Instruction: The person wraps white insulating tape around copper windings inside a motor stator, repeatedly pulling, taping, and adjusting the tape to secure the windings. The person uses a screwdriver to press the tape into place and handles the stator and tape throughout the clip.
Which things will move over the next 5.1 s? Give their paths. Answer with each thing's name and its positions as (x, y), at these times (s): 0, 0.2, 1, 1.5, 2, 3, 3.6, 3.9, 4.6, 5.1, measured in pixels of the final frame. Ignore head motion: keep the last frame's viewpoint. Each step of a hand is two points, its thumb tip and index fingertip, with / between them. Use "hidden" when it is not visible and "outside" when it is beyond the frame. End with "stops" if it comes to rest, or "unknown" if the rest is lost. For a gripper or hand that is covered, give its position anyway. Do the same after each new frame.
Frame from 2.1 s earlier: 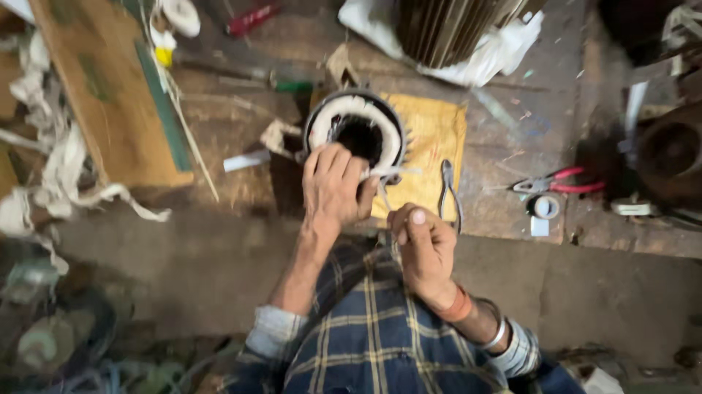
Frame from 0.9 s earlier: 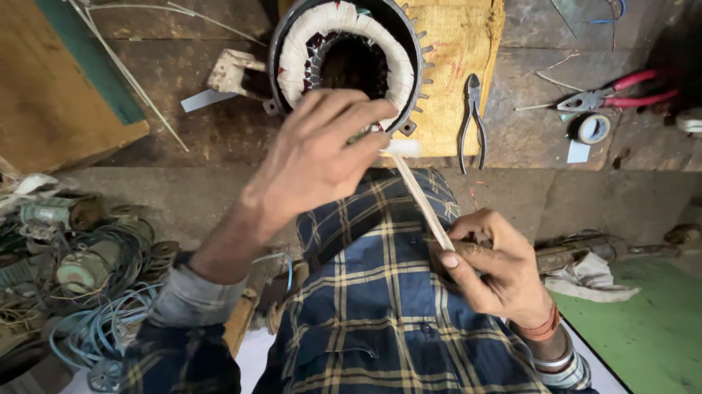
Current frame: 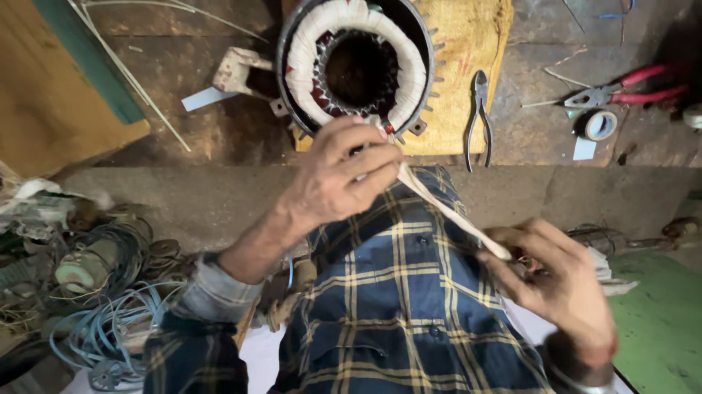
white cloth insulating tape: (450, 213) (499, 201) (556, 223) (563, 218) (406, 181) (380, 206) (487, 251) (527, 242) (513, 250) (437, 208)
thin copper wire needle: hidden hidden outside (665, 173) (528, 186) (510, 223) (649, 124) (503, 84) (460, 88) hidden
left hand: (404, 166)/(398, 166) (412, 177)/(418, 167) (443, 180)/(438, 161) (437, 202)/(437, 187) (459, 264)/(488, 210) (402, 278)/(405, 263) (468, 300)/(492, 222) (473, 266)/(510, 236) (490, 268)/(534, 247) (464, 256)/(501, 216)
right hand: (493, 257)/(496, 235) (574, 241)/(585, 227) outside (618, 120)/(644, 82) (534, 160)/(555, 150) (666, 200)/(676, 192) (615, 128)/(629, 115) (483, 69)/(492, 67) (435, 82)/(431, 72) (414, 95)/(405, 85)

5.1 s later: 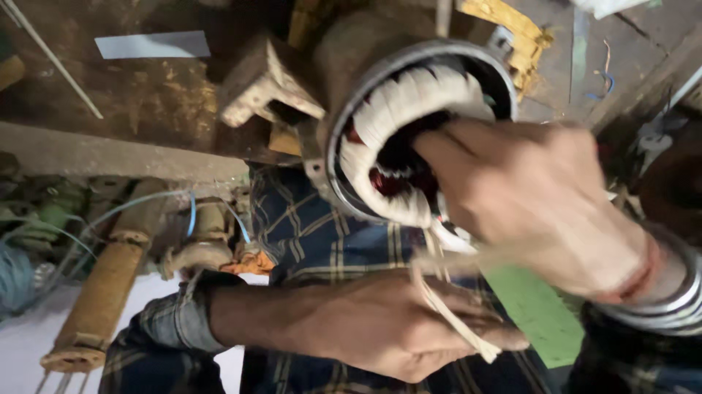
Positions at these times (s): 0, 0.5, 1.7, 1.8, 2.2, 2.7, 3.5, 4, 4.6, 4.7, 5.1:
white cloth insulating tape: (450, 312) (390, 266) (449, 186) (481, 184) (529, 186) (537, 185) (552, 175) (547, 172) (537, 172) (534, 168) (490, 126)
left hand: (460, 357)/(509, 342) (442, 357)/(445, 317) (492, 301)/(508, 249) (512, 303)/(521, 255) (452, 282)/(484, 184) (416, 210)/(429, 198) (408, 216)/(412, 210) (398, 218)/(419, 210) (413, 207)/(416, 213) (411, 206)/(412, 214) (432, 222)/(438, 221)
right hand: (444, 169)/(437, 152) (428, 209)/(443, 177) (472, 203)/(471, 178) (443, 214)/(446, 190) (460, 213)/(458, 194) (454, 227)/(452, 221) (439, 227)/(447, 220) (452, 226)/(453, 224) (444, 204)/(456, 196) (443, 198)/(456, 191) (431, 185)/(441, 179)

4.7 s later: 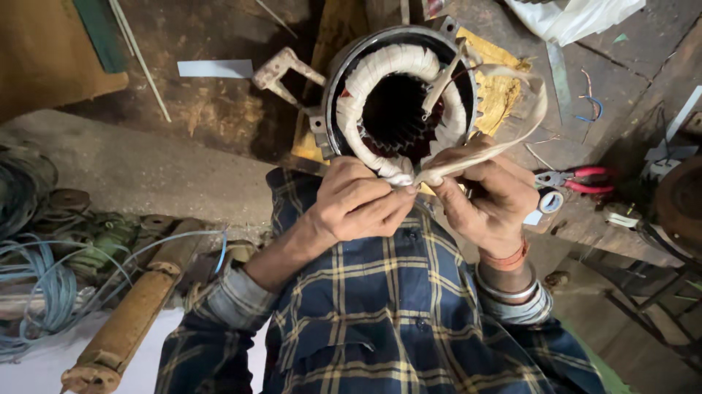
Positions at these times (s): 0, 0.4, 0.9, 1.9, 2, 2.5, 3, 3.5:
white cloth insulating tape: (510, 142) (462, 102) (451, 96) (428, 90) (428, 91) (442, 104) (405, 106) (392, 120)
left hand: (410, 192)/(409, 193) (425, 197)/(426, 187) (406, 186)/(402, 171) (409, 177)/(400, 154) (409, 178)/(399, 156) (413, 187)/(408, 158) (412, 182)/(406, 153) (412, 179)/(406, 152)
right hand: (432, 173)/(444, 167) (419, 156)/(426, 148) (417, 156)/(410, 136) (446, 157)/(471, 118) (447, 159)/(467, 114) (448, 158)/(461, 132) (477, 251)/(483, 255) (486, 217)/(434, 211)

